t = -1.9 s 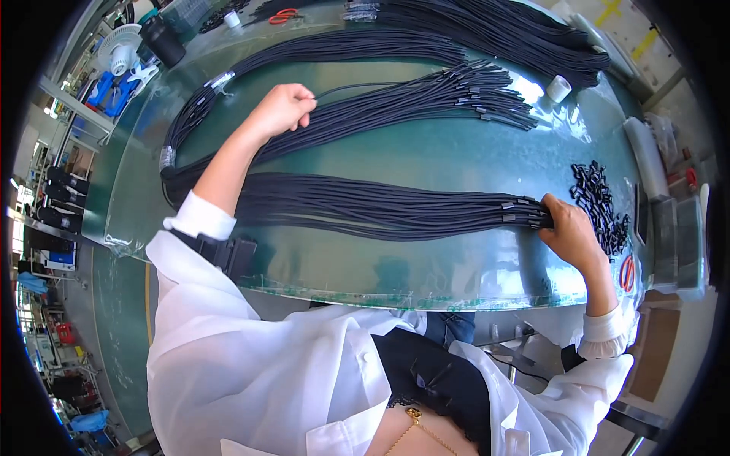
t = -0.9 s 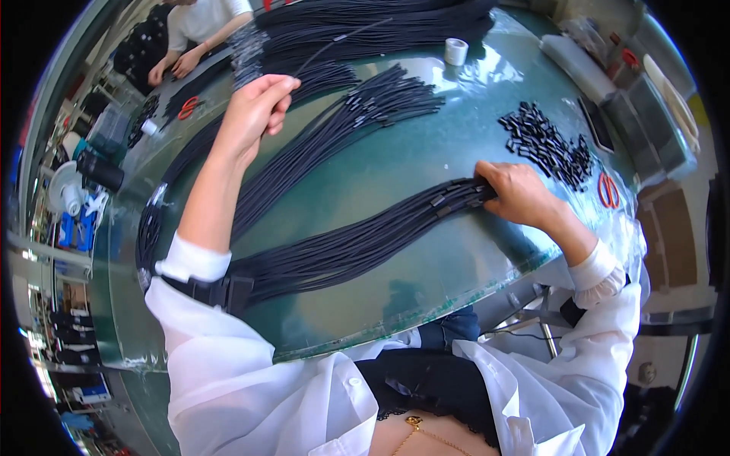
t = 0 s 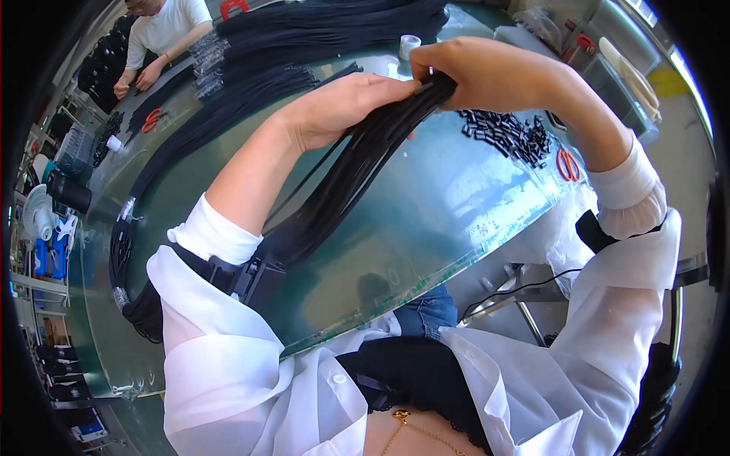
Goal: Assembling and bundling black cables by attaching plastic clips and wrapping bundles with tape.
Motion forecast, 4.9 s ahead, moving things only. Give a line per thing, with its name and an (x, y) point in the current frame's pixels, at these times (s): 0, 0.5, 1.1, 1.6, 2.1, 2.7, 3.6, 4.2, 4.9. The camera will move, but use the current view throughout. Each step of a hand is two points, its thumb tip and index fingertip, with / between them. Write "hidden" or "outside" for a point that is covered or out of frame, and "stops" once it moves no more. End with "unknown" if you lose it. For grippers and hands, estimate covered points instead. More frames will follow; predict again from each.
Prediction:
bundle of black cables: (331, 199) (241, 126) (265, 169) (303, 164) (296, 170) (294, 163) (281, 159) (277, 162) (236, 119)
left hand: (421, 91)/(424, 109) (262, 118)/(289, 130) (295, 2)/(328, 19) (389, 35)/(401, 51) (350, 38)/(363, 47) (330, 26)/(341, 33) (296, 14)/(307, 25) (327, 35)/(339, 56) (247, 134)/(274, 131)
right hand: (437, 99)/(430, 80) outside outside (381, 30)/(383, 13) (346, 111)/(360, 115) (324, 124)/(331, 126) (301, 81)/(316, 79) (306, 1)/(314, 13) outside

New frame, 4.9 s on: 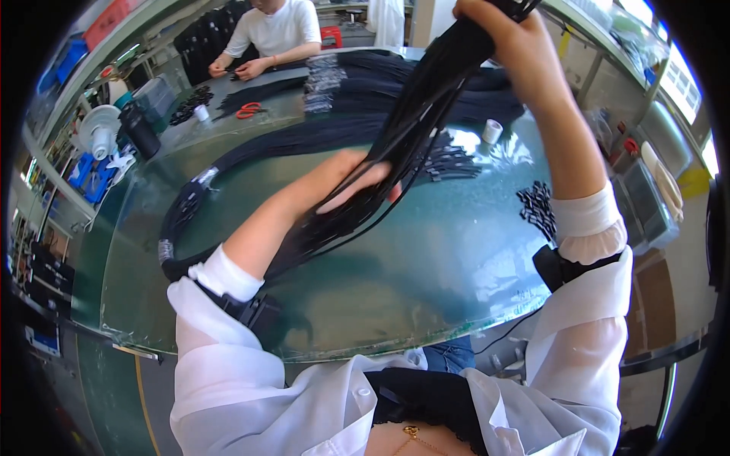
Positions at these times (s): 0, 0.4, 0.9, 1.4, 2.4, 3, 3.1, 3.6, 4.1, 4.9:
bundle of black cables: (394, 148) (271, 136) (335, 124) (336, 113) (354, 119) (312, 152) (318, 158) (258, 177) (235, 174) (193, 126)
left hand: (392, 163)/(403, 169) (251, 51)/(275, 42) outside/(343, 1) (325, 19)/(369, 25) (364, 71)/(384, 79) (357, 76)/(384, 108) (349, 111)/(366, 141) (302, 118)/(310, 141) (221, 231)/(228, 228) (213, 211)/(189, 179)
right hand: (459, 5)/(451, 10) outside outside outside outside outside outside outside outside/(286, 3) outside

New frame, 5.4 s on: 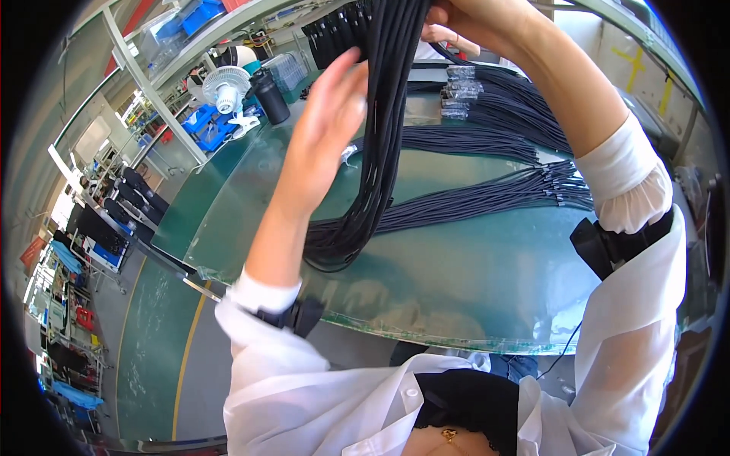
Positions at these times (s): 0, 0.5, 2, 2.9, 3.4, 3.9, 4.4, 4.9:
bundle of black cables: (382, 142) (423, 147) (446, 292) (425, 278) (418, 264) (417, 269) (421, 276) (426, 281)
left hand: (359, 102)/(364, 75) (375, 217)/(380, 221) (387, 260)/(398, 250) (387, 251)/(407, 242) (344, 249)/(370, 244) (362, 242)/(378, 236) (359, 242)/(370, 237) (374, 244)/(386, 236)
right hand: outside (501, 7)/(485, 22) (569, 265)/(566, 276) (420, 268)/(427, 283) (432, 270)/(434, 284) (430, 265)/(432, 281) (437, 265)/(440, 286) (473, 288)/(487, 281)

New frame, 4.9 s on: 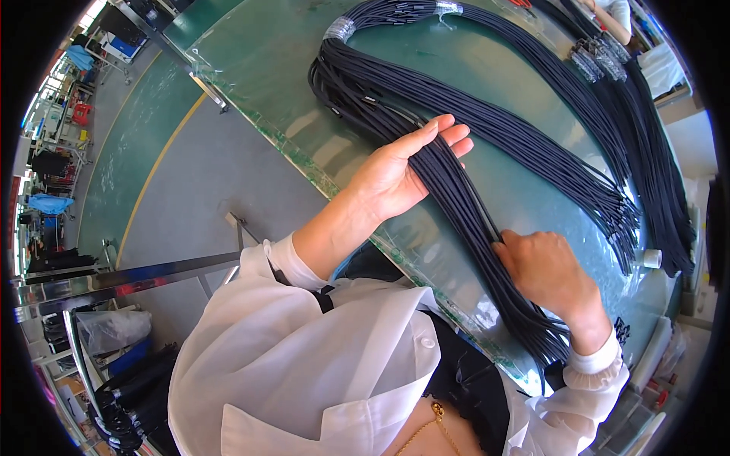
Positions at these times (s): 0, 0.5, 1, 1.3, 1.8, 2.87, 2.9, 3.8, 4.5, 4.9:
bundle of black cables: (456, 199) (451, 176) (483, 177) (494, 184) (537, 256) (560, 268) stops
bundle of black cables: (502, 128) (502, 128) (502, 128) (502, 128) (502, 128) (502, 128) (502, 128) (518, 152) (545, 150) (618, 147)
left hand: (430, 120)/(448, 120) (403, 83)/(424, 84) (410, 168)/(417, 150) (404, 153)/(409, 144) (422, 128)/(454, 111) (435, 178)/(469, 148) (443, 171)/(474, 136) unknown
right hand: (501, 251)/(516, 255) (472, 181)/(458, 206) (480, 196)/(490, 186) (478, 201)/(487, 192) (491, 210)/(490, 206) (627, 303)/(639, 279) (626, 295)/(641, 268) (620, 245)/(627, 232) (692, 240)/(698, 225) unknown

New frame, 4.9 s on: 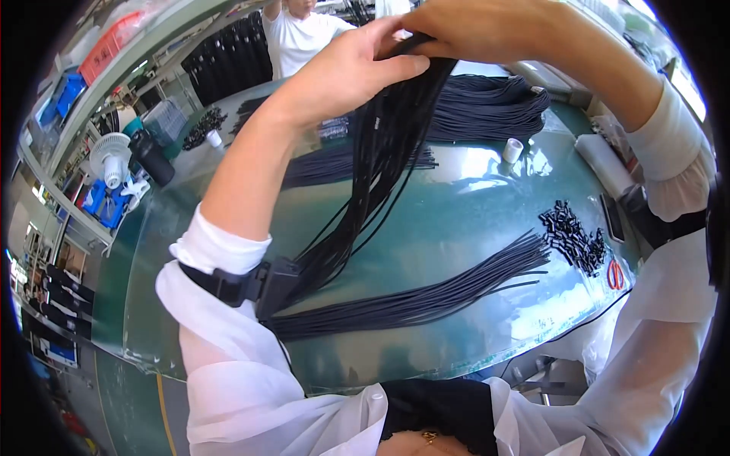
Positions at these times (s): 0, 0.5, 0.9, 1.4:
bundle of black cables: (376, 171) (351, 168) (358, 164) (376, 184)
left hand: (429, 48)/(428, 38) (372, 111)/(382, 108) (382, 145)/(380, 151) (361, 90)/(359, 60)
right hand: (419, 61)/(425, 36) (424, 16)/outside (467, 20)/(479, 8) (441, 36)/(449, 27)

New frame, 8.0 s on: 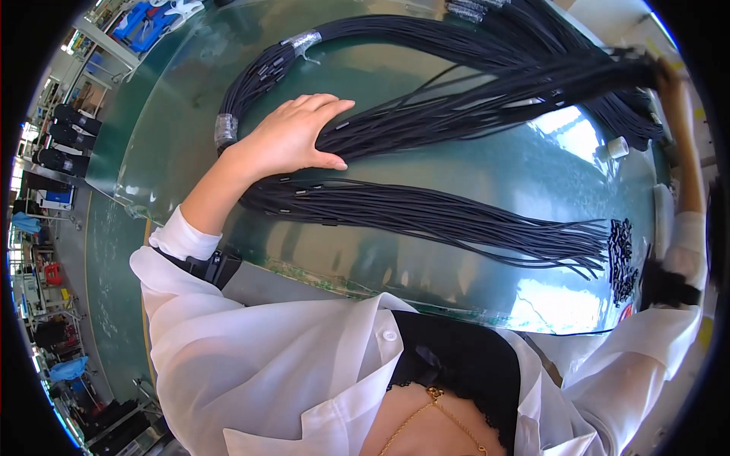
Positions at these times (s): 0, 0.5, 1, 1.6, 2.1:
bundle of black cables: (439, 120) (426, 132) (388, 137) stops
left hand: (338, 160)/(351, 101) (320, 177)/(327, 135) (310, 196)/(306, 157) (280, 163)/(269, 140) (279, 162)/(270, 143)

